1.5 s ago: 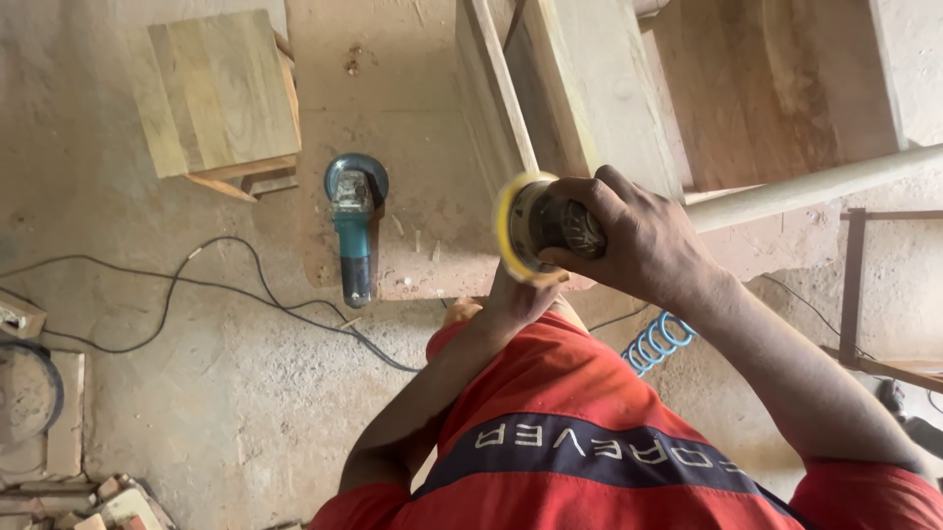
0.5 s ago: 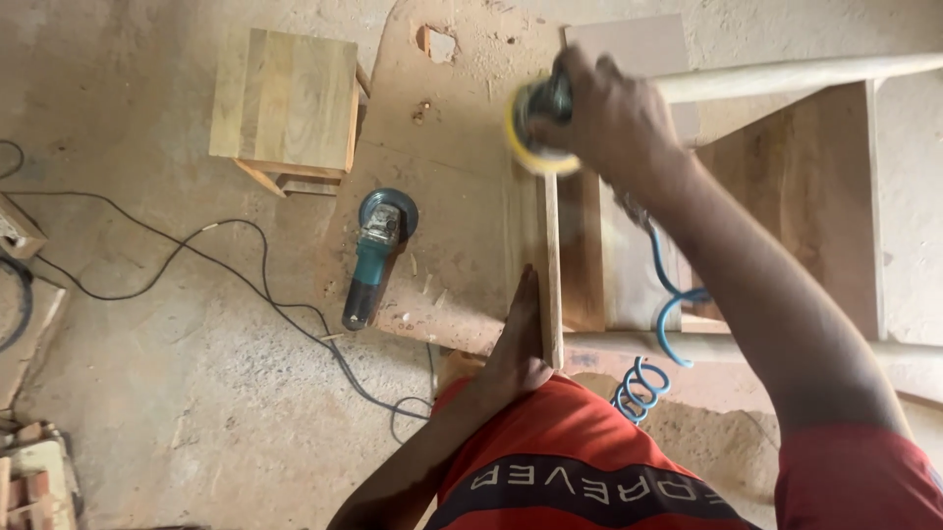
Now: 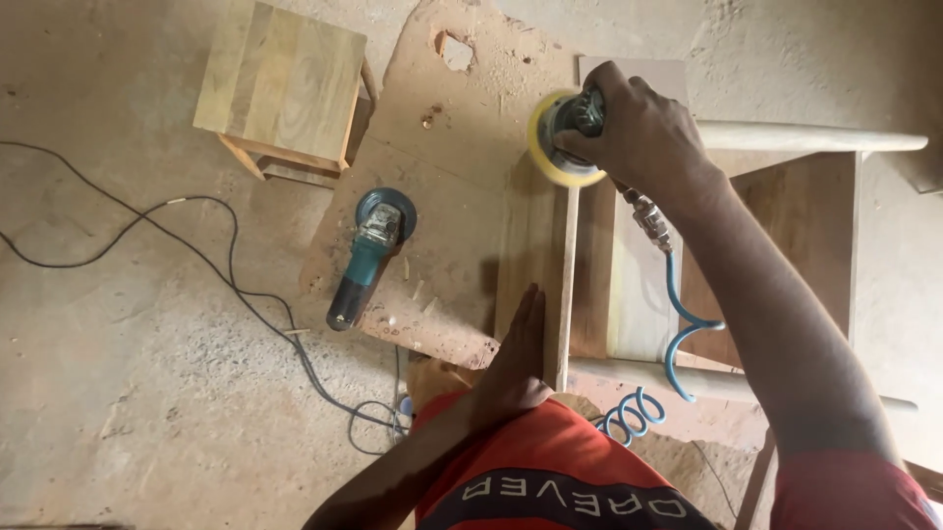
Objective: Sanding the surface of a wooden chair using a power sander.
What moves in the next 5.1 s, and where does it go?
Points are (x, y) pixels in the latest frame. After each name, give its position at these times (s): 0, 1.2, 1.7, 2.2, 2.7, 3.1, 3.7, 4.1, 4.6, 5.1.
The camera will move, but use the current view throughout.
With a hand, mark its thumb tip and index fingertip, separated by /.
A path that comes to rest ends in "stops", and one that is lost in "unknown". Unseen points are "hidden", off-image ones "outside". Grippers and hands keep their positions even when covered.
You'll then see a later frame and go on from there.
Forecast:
pneumatic orbital sander with yellow pad: (572, 132) (577, 181) (586, 104) (572, 259) (609, 117) (577, 119) (576, 282) (593, 167) (560, 289) (571, 246)
right hand: (562, 147)/(597, 97) (583, 187)/(612, 143) (587, 102)/(625, 59) (573, 275)/(603, 229) (618, 104)/(635, 88) (579, 118)/(614, 77) (569, 300)/(613, 253) (588, 176)/(626, 142) (561, 310)/(569, 271) (578, 247)/(602, 223)

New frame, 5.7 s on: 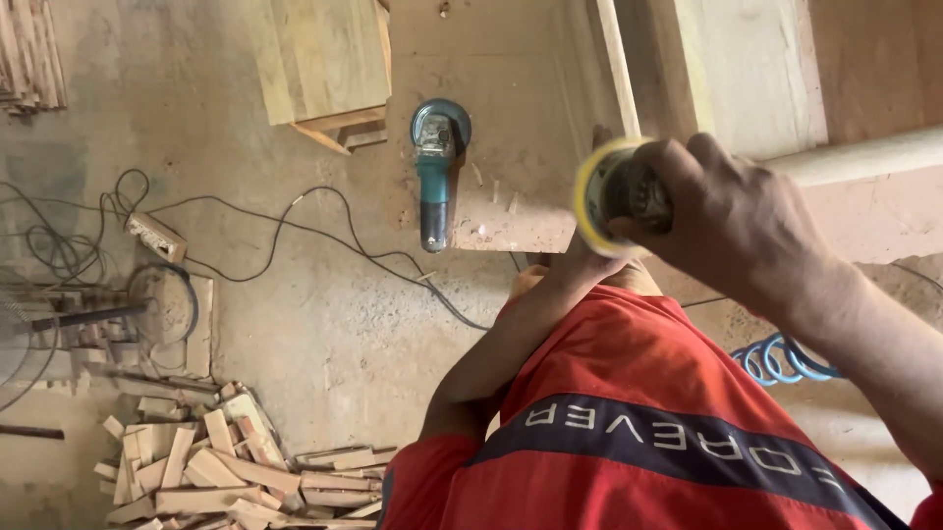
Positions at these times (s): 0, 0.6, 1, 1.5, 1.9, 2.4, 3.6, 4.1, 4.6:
pneumatic orbital sander with yellow pad: (623, 197) (697, 197) (831, 156) (651, 94) (629, 23) (615, 12) outside (617, 83) outside
left hand: (665, 224)/(650, 173) (670, 217)/(650, 160) (664, 203)/(631, 150) (655, 210)/(626, 155) (657, 208)/(608, 148) (658, 214)/(613, 152) (659, 215)/(612, 159) (663, 221)/(627, 164) (656, 207)/(615, 157)
right hand: (623, 230)/(662, 161) (677, 247)/(733, 182) (799, 197)/(916, 141) (645, 114)/(688, 43) (619, 35)/outside (601, 26)/outside outside (605, 94)/(644, 17) outside

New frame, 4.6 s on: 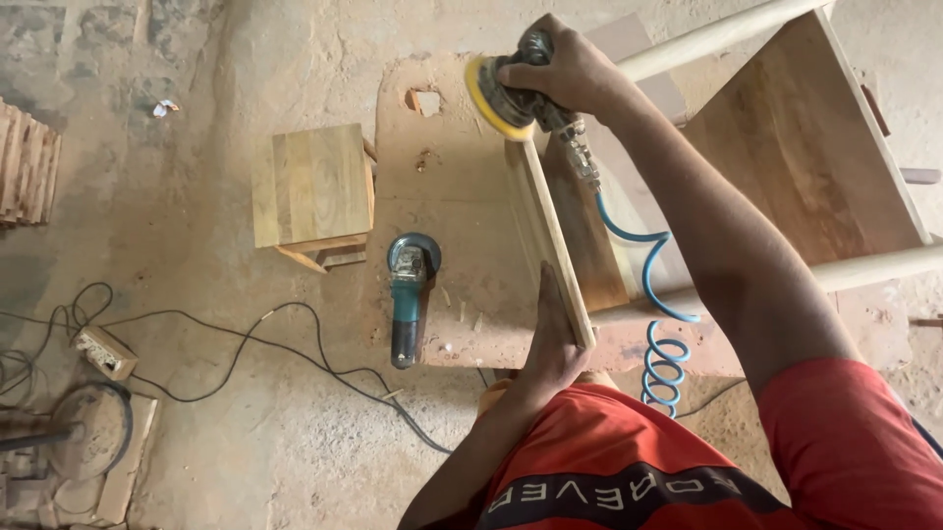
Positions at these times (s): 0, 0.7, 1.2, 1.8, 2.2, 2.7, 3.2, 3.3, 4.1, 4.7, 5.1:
pneumatic orbital sander with yellow pad: (514, 91) (553, 222) (576, 288) (589, 305) (587, 311) (573, 319) (547, 250) (554, 270) (562, 268) (558, 307) (535, 161)
left hand: (589, 319)/(551, 278) (585, 325)/(547, 278) (595, 321)/(594, 313) (604, 322)/(600, 295) (604, 329)/(598, 299) (603, 338)/(591, 301) (594, 326)/(588, 305) (598, 330)/(592, 304) (601, 325)/(596, 297) (595, 332)/(584, 303) (597, 337)/(572, 299)
right hand: (504, 78)/(532, 41) (556, 222)/(587, 182) (578, 307)/(603, 256) (589, 326)/(611, 272) (586, 332)/(610, 275) (572, 345)/(595, 285) (542, 273)/(571, 223) (551, 290)/(577, 240) (558, 297)/(586, 254) (553, 323)/(573, 269) (525, 165)/(550, 117)

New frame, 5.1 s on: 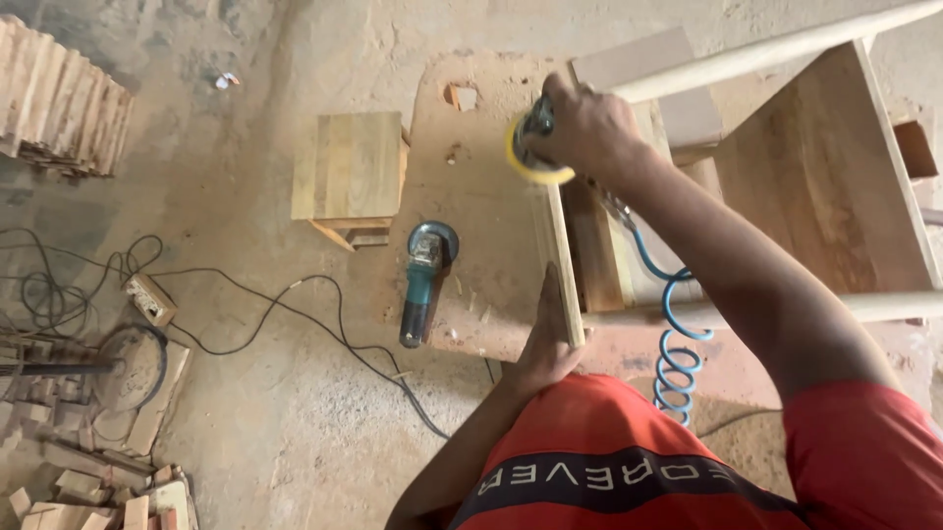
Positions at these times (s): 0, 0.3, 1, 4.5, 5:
pneumatic orbital sander with yellow pad: (538, 141) (533, 131) (591, 313) outside (928, 230)
left hand: (589, 322)/(564, 280) (589, 338)/(559, 288) (599, 356)/(599, 295) unknown
right hand: (527, 145)/(556, 99) (515, 139)/(548, 91) (590, 351)/(608, 294) outside (931, 252)/(942, 192)

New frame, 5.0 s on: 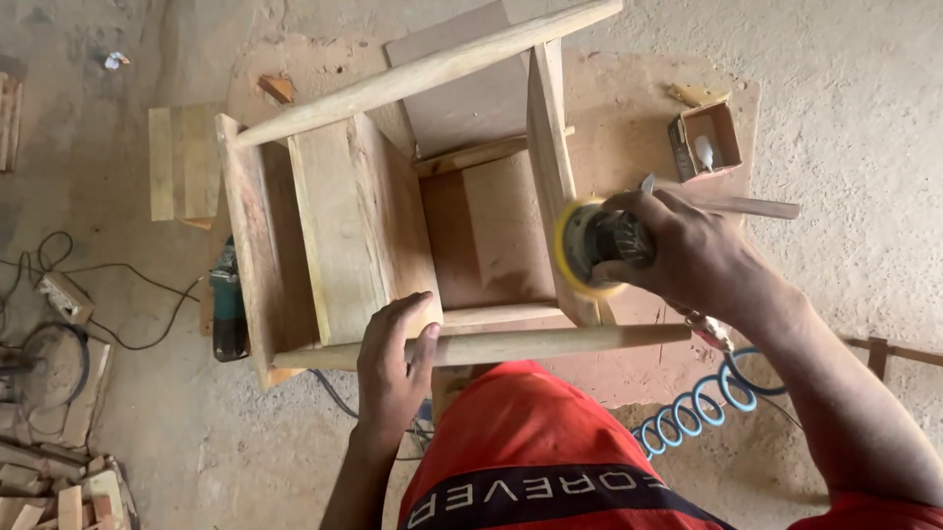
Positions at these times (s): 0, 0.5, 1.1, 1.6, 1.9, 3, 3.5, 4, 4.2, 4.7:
pneumatic orbital sander with yellow pad: (603, 246) (555, 122) (537, 85) (545, 120) (536, 90) (553, 114) (577, 246) (548, 176) (553, 241) (536, 173)
left hand: (433, 324)/(424, 297) (432, 312)/(434, 306) stops
right hand: (609, 268)/(614, 207) (558, 140)/(571, 86) (540, 95)/(551, 47) (556, 136)/(564, 85) (538, 101)/(552, 60) (554, 127)/(577, 78) (579, 277)/(597, 219) (547, 201)/(571, 138) (553, 268)/(562, 210) (534, 185)/(559, 121)

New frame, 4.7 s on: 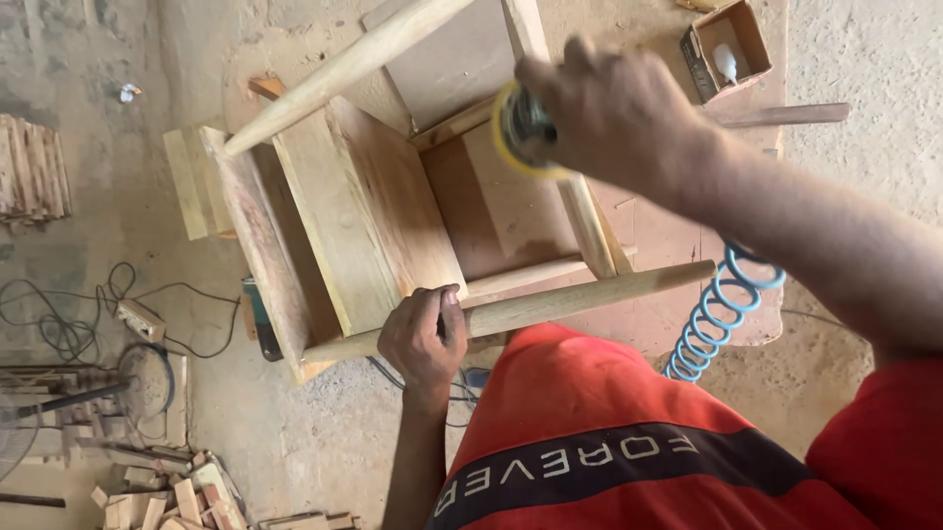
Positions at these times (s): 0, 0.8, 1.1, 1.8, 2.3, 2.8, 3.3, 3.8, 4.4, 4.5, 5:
pneumatic orbital sander with yellow pad: (529, 127) (564, 214) (578, 206) (580, 224) (596, 151) (613, 222) (600, 146) (542, 83) (533, 111) (538, 150) (530, 39)
right hand: (529, 141)/(543, 62) (565, 247)/(572, 177) (588, 242)/(582, 167) (590, 264)/(579, 195) (603, 185)/(612, 100) (637, 262)/(622, 179) (608, 181)/(624, 106) (551, 89)/(545, 25) (533, 131)/(539, 62) (559, 142)/(537, 106) (532, 56)/outside

